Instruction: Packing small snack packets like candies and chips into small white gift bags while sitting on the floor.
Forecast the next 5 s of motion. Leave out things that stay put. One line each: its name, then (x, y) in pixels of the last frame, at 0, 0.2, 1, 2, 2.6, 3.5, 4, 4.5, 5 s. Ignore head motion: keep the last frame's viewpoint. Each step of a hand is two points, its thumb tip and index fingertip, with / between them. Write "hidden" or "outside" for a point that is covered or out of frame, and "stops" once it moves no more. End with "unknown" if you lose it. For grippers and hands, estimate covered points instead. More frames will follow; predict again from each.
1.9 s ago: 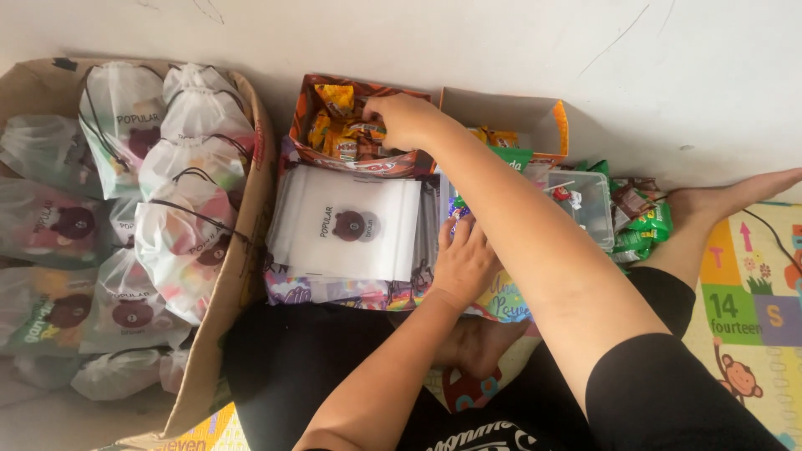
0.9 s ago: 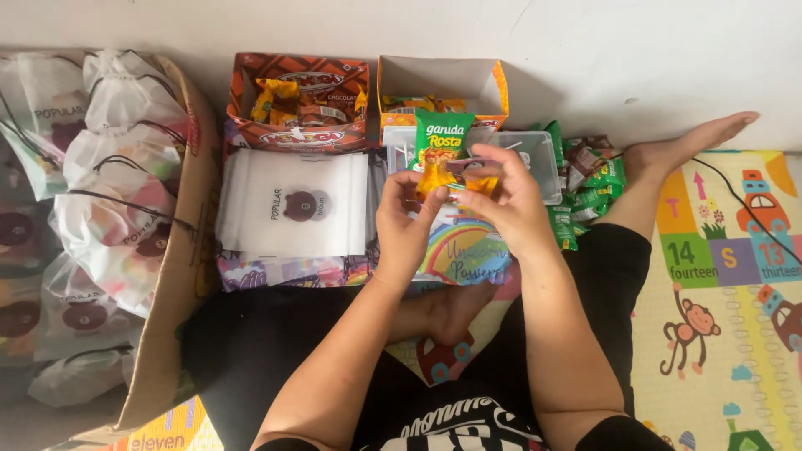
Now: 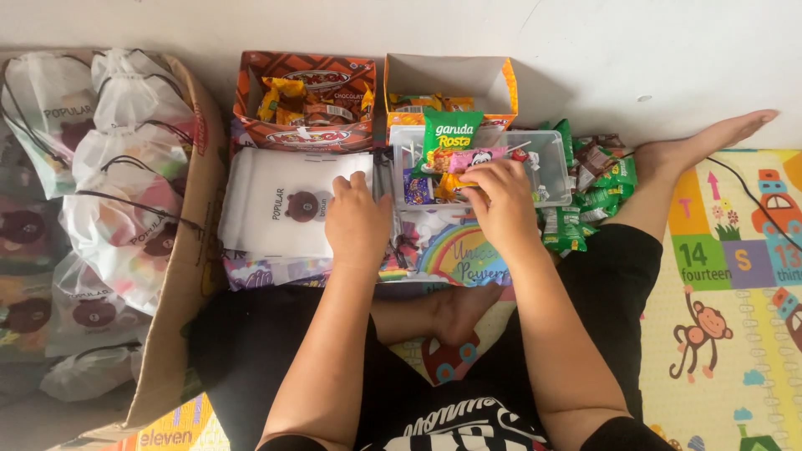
white drawstring gift bag with bear print: (302, 204) (302, 204) (411, 221) (406, 173) (395, 180) (398, 199) (397, 198) (391, 206) (384, 179)
green Garuda Rosta packet: (450, 138) (450, 138) (450, 138) (450, 138) (450, 138) (450, 138) (459, 154) (465, 166) (410, 176)
left hand: (389, 201)/(360, 182) (372, 191)/(339, 181) (378, 195)/(378, 189) (338, 176)/(347, 194) (412, 190)/(416, 176) (385, 188)/(384, 178) (411, 197)/(407, 170) (418, 204)/(413, 161) (436, 217)/(450, 169)
right hand: (461, 188)/(458, 178) (462, 186)/(461, 177) (465, 191)/(463, 145) (478, 178)/(478, 155) (450, 193)/(476, 147) (446, 164)/(456, 138) (449, 171)/(462, 139) (477, 168)/(504, 157) (450, 206)/(445, 178)

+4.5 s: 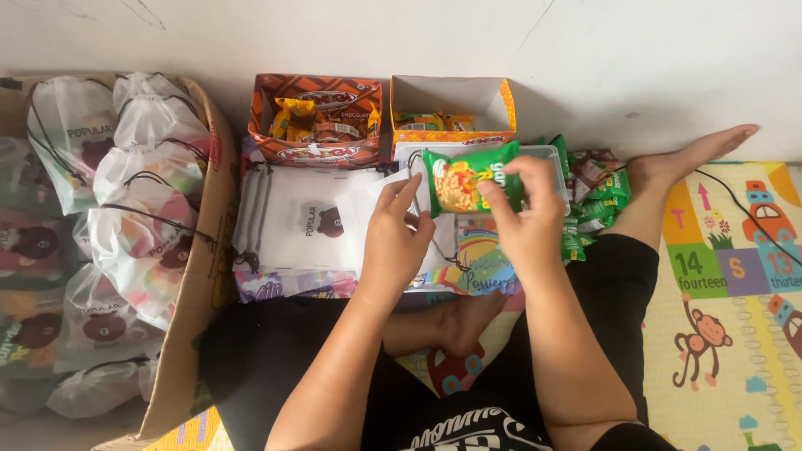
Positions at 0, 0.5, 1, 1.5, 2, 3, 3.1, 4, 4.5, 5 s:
white drawstring gift bag with bear print: (399, 219) (392, 194) (427, 195) (445, 214) (456, 210) (391, 167) (400, 168) (432, 176) (461, 178) (464, 183)
green Garuda Rosta packet: (472, 180) (417, 190) (405, 180) (416, 205) (425, 186) (354, 156) (361, 157) (402, 163) (423, 159) (434, 160)
pink panda snack packet: (487, 169) (487, 169) (487, 169) (487, 169) (487, 169) (496, 180) (509, 172) (483, 185) (488, 192) (431, 201)
left hand: (424, 217)/(419, 176) (443, 229)/(457, 183) (488, 260)/(512, 218) (362, 180)/(349, 142) (413, 204)/(383, 159) (368, 180)/(327, 156) (374, 183)/(334, 157) (420, 201)/(378, 163) (439, 228)/(404, 165) (446, 235)/(412, 171)
right hand: (481, 182)/(507, 171) (454, 219)/(450, 192) (458, 227)/(453, 218) (467, 213)/(464, 206) (469, 203)/(467, 199) (485, 198)/(492, 185) (502, 183)/(512, 173) (493, 206)/(507, 188) (501, 201)/(525, 186) (477, 228)/(489, 207)

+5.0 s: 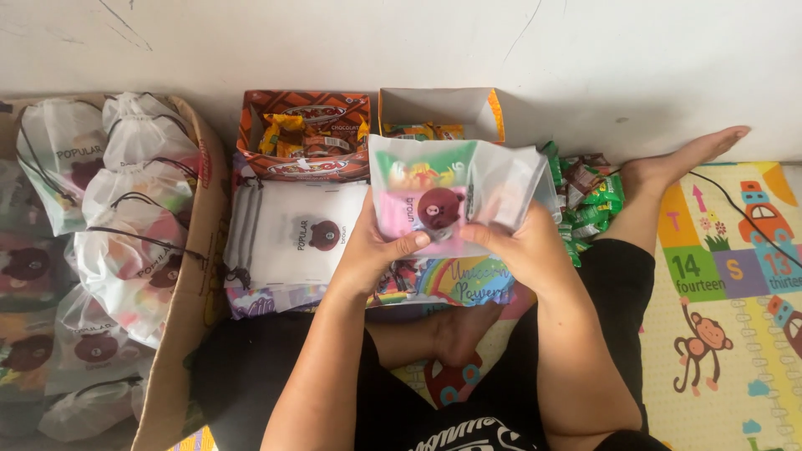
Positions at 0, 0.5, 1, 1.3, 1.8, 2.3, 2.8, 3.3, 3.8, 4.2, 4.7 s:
yellow-orange snack packet: hidden hidden hidden (473, 217) (576, 162) (502, 206) (477, 206) (454, 214) (464, 212) (471, 211) (481, 209)
white drawstring gift bag with bear print: (454, 190) (453, 200) (405, 173) (382, 158) (411, 173) (425, 193) (428, 188) (438, 197) (435, 203) (428, 160) (484, 209)
green Garuda Rosta packet: (422, 169) (419, 183) (363, 165) (328, 154) (361, 164) (383, 169) (387, 164) (401, 176) (401, 184) (377, 161) (448, 202)
pink panda snack packet: (414, 213) (413, 225) (372, 211) (354, 211) (382, 217) (391, 228) (395, 221) (404, 226) (403, 235) (399, 216) hidden
left hand: (436, 243)/(402, 180) (432, 257)/(416, 204) (386, 196)/(380, 189) (331, 191)/(345, 182) (367, 210)/(378, 187) (380, 205)/(387, 198) (389, 200)/(394, 198) (408, 241)/(407, 207) (418, 250)/(417, 212) (412, 218)/(407, 184) (442, 226)/(360, 163)
right hand: (468, 235)/(480, 214) (465, 243)/(477, 225) (496, 202)/(513, 156) (467, 239)/(479, 209) (579, 188)/(626, 151) (515, 206)/(521, 214) (519, 226)/(509, 229) (469, 233)/(472, 234) (457, 235)/(468, 229) (548, 178)/(589, 147) (464, 214)/(476, 189)

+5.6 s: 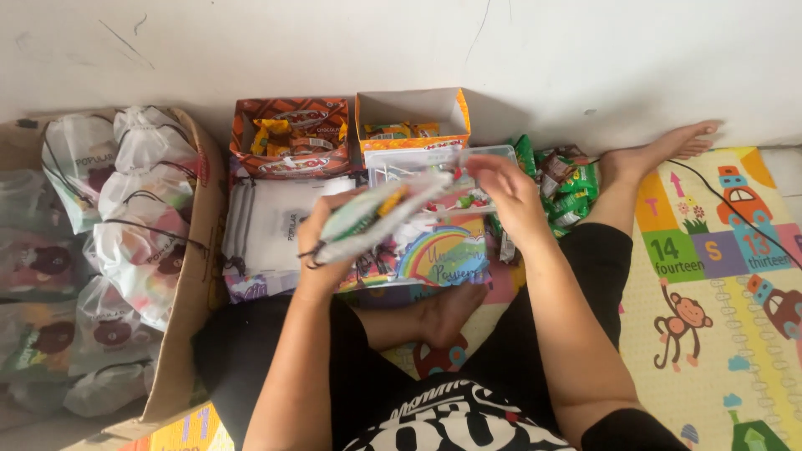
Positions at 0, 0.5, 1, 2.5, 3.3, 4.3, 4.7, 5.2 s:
white drawstring gift bag with bear print: (380, 215) (378, 216) (392, 212) (439, 179) (447, 186) (437, 186) (432, 188) (445, 228)
green and white lollipop: hidden (452, 189) (429, 195) hidden hidden hidden hidden hidden
left hand: (381, 227)/(360, 196) (376, 229)/(347, 193) (385, 231)/(362, 197) (388, 174)/(410, 154) (383, 186)/(382, 182) (284, 181)/(262, 189) (297, 184)/(296, 175) (454, 261)/(430, 207)
right hand: (478, 174)/(471, 159) (449, 202)/(449, 194) (431, 205)/(433, 192) (496, 144)/(482, 140) (524, 154)/(505, 146) (598, 148)/(584, 142) (445, 200)/(443, 172) (462, 216)/(459, 201)

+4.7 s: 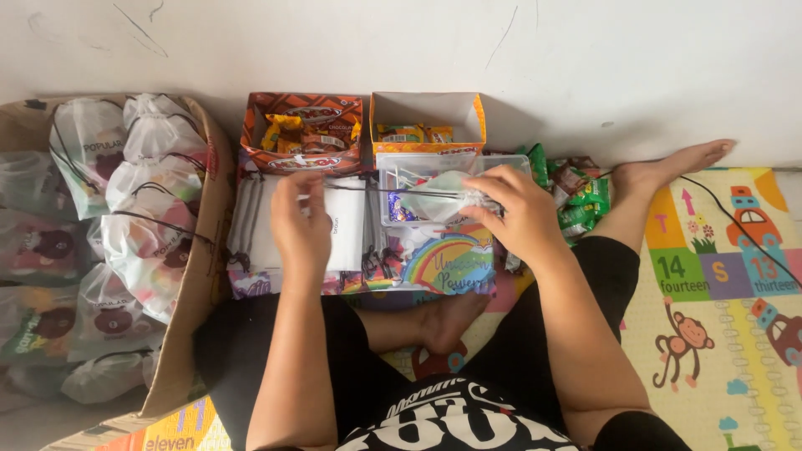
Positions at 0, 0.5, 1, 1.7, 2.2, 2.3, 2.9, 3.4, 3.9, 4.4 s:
white drawstring gift bag with bear print: (451, 197) (462, 236) (168, 213) (60, 196) (104, 184) (105, 195) stops
green Garuda Rosta packet: hidden hidden hidden hidden hidden hidden hidden hidden (570, 157) (473, 217)
left hand: (318, 185)/(318, 176) (468, 269)/(447, 215) (245, 237)/(193, 206) (109, 198)/(4, 163) (143, 188)/(55, 163) (99, 162)/(3, 149) (501, 353)/(503, 318) (533, 259)/(559, 234) (470, 250)/(481, 226) (479, 238)/(462, 199)
right hand: (462, 208)/(462, 180) (480, 227)/(477, 211) (539, 181)/(530, 172) (496, 237)/(486, 233) (480, 243)/(473, 242) (487, 244)/(479, 242) (502, 245)/(496, 245) (572, 197)/(572, 190) (573, 174)/(568, 171) (484, 235)/(528, 209)

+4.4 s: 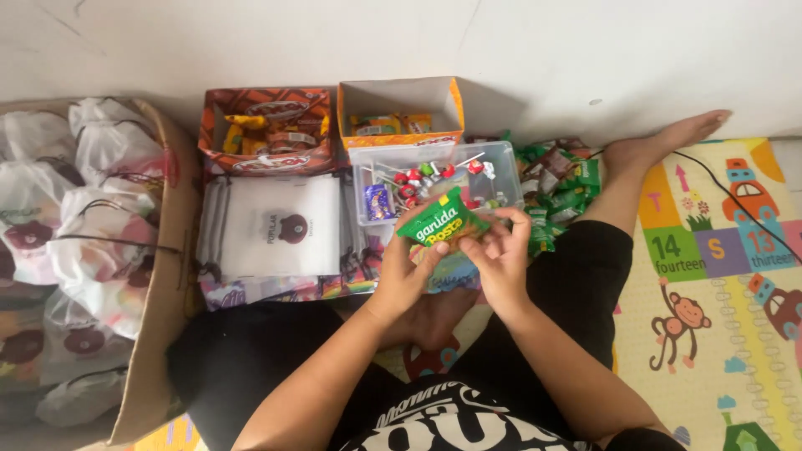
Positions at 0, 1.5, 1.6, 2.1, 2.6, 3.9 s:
green Garuda Rosta packet: (440, 222) (398, 162) stops
brown panda snack packet: (553, 165) (553, 165) (564, 167) (590, 156) (398, 223) (434, 172)
left hand: (448, 242)/(429, 200) (423, 231)/(407, 187) (424, 231)/(408, 186) (423, 224)/(411, 184) (407, 223)/(401, 186) (429, 231)/(404, 179)
right hand: (456, 236)/(500, 206) (553, 178)/(562, 168) (542, 182)/(551, 175) (599, 170)/(594, 165) (430, 237)/(422, 215) (447, 180)/(453, 170)

